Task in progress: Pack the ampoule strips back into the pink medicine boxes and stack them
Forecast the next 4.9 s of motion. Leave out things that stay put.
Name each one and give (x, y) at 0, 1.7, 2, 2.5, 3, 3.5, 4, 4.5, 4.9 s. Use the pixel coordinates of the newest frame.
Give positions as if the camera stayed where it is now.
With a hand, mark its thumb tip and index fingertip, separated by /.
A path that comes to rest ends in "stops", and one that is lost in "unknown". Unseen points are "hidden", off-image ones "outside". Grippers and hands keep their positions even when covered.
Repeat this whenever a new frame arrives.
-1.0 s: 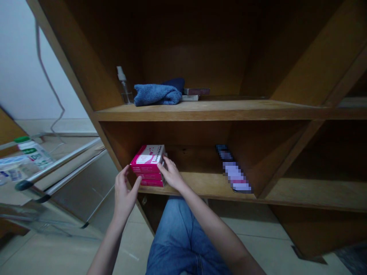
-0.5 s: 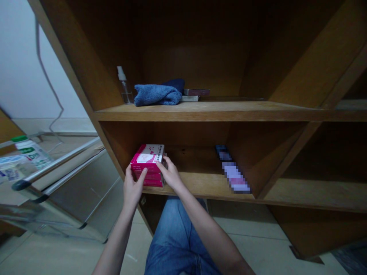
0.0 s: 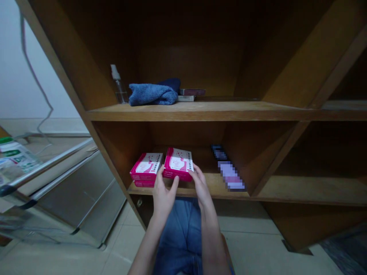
pink and white medicine box: (178, 163) (183, 174) (183, 174) (183, 173) (184, 173) (185, 173) (181, 172) stops
dark brown ampoule strip: hidden hidden hidden hidden hidden hidden (181, 188) (182, 197) (185, 201)
left hand: (175, 177)/(164, 166) (177, 193)/(172, 174) (179, 187)/(173, 176) (173, 187)/(171, 178) (172, 172)/(171, 168) (178, 175)/(175, 166) (174, 174)/(169, 165) stops
right hand: (189, 169)/(188, 161) (186, 192)/(194, 169) (187, 192)/(195, 169) (200, 190)/(198, 172) (186, 197)/(185, 187) (190, 192)/(190, 188) (189, 195)/(189, 191) (193, 203)/(189, 201) (192, 205)/(192, 199)

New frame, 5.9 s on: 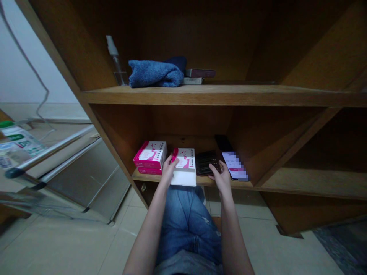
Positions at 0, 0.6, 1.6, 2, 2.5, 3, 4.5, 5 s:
pink and white medicine box: (184, 160) (184, 160) (184, 159) (184, 160) (184, 160) (184, 160) (182, 169) (182, 169)
white folded paper leaflet: hidden hidden (178, 174) (182, 174) (211, 167) (221, 163) stops
left hand: (178, 159)/(176, 153) (179, 161)/(175, 152) (179, 160)/(175, 153) (178, 160)/(173, 152) (178, 160)/(173, 153) (178, 160)/(174, 153) (181, 166)/(182, 160) (151, 159)/(146, 151)
right hand: (210, 164)/(216, 160) (213, 164)/(217, 160) (173, 177)/(175, 170) (182, 185)/(182, 170) (238, 180)/(237, 166) (223, 173)/(224, 168) (210, 174)/(213, 164) (180, 176)/(181, 162)

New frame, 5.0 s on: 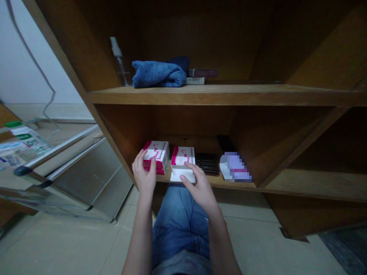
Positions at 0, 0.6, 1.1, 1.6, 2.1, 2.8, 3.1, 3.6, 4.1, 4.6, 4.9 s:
pink and white medicine box: (155, 152) (160, 151) (185, 149) stops
left hand: (154, 159)/(149, 150) (153, 160)/(145, 153) (179, 159)/(172, 150) (178, 159)/(174, 153) (176, 158)/(173, 156) (177, 156)/(173, 153) (176, 157)/(173, 153) (176, 164)/(172, 153) (184, 170)/(180, 161) (183, 174)/(174, 164) (183, 175)/(169, 165)
right hand: (183, 175)/(184, 162) (165, 166)/(170, 154) (190, 164)/(194, 152) (191, 165)/(195, 152) (189, 166)/(195, 153) (188, 167)/(190, 158) (188, 168)/(190, 157) (189, 169)/(189, 160) (190, 176)/(189, 165) (177, 183)/(179, 165) (188, 186)/(188, 166)

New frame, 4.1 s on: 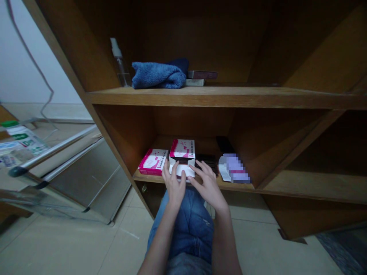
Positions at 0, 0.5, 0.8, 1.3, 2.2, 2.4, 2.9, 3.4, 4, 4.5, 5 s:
left hand: (183, 171)/(179, 162) (182, 175)/(173, 165) (182, 176)/(168, 166) stops
right hand: (189, 178)/(188, 167) (176, 185)/(178, 167) (187, 188)/(187, 167) (193, 178)/(193, 164) (188, 169)/(188, 161) (191, 167)/(191, 162) (190, 168)/(191, 162) (191, 167)/(192, 162) (190, 159)/(192, 163) (191, 170)/(192, 172) (186, 174)/(180, 164)

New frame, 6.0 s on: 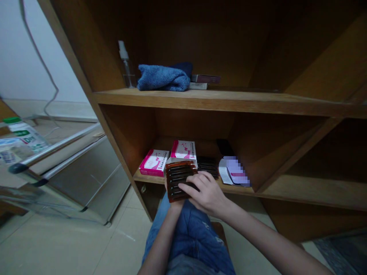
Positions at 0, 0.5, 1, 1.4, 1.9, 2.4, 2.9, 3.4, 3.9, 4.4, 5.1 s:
dark brown ampoule strip: (181, 180) (216, 158) (209, 160) stops
white folded paper leaflet: hidden hidden hidden hidden hidden hidden hidden (178, 165) (181, 165) (231, 155) (227, 172)
right hand: (189, 192)/(179, 184) (222, 170)/(215, 159) (215, 166)/(207, 158) (212, 168)/(206, 159) (213, 171)/(207, 162) (174, 182)/(170, 170) (174, 166)/(177, 163) (176, 171)/(174, 169) (183, 171)/(178, 170) (246, 176)/(245, 172) (233, 183)/(230, 181)

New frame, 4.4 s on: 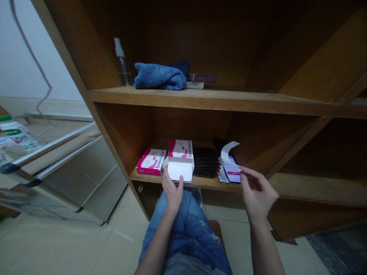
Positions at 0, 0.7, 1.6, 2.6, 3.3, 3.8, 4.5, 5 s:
pink and white medicine box: (181, 150) (182, 150) (180, 150) (181, 163) stops
pink and white medicine box: (151, 161) (151, 161) (151, 161) (149, 162) (168, 140) (179, 143) stops
white folded paper leaflet: (227, 154) (223, 170) stops
left hand: (180, 176)/(165, 167) (180, 176)/(165, 167) (178, 176)/(167, 165) (142, 166)/(137, 163) (163, 155)/(153, 144) (173, 154)/(166, 144) (174, 149)/(169, 141) (173, 149)/(169, 142)
right hand: (242, 174)/(241, 171) (229, 181)/(226, 179) (186, 191)/(182, 183) (146, 187)/(159, 167) (172, 167)/(182, 148) (187, 161)/(192, 148) (184, 150)/(188, 142) (184, 150)/(188, 142)

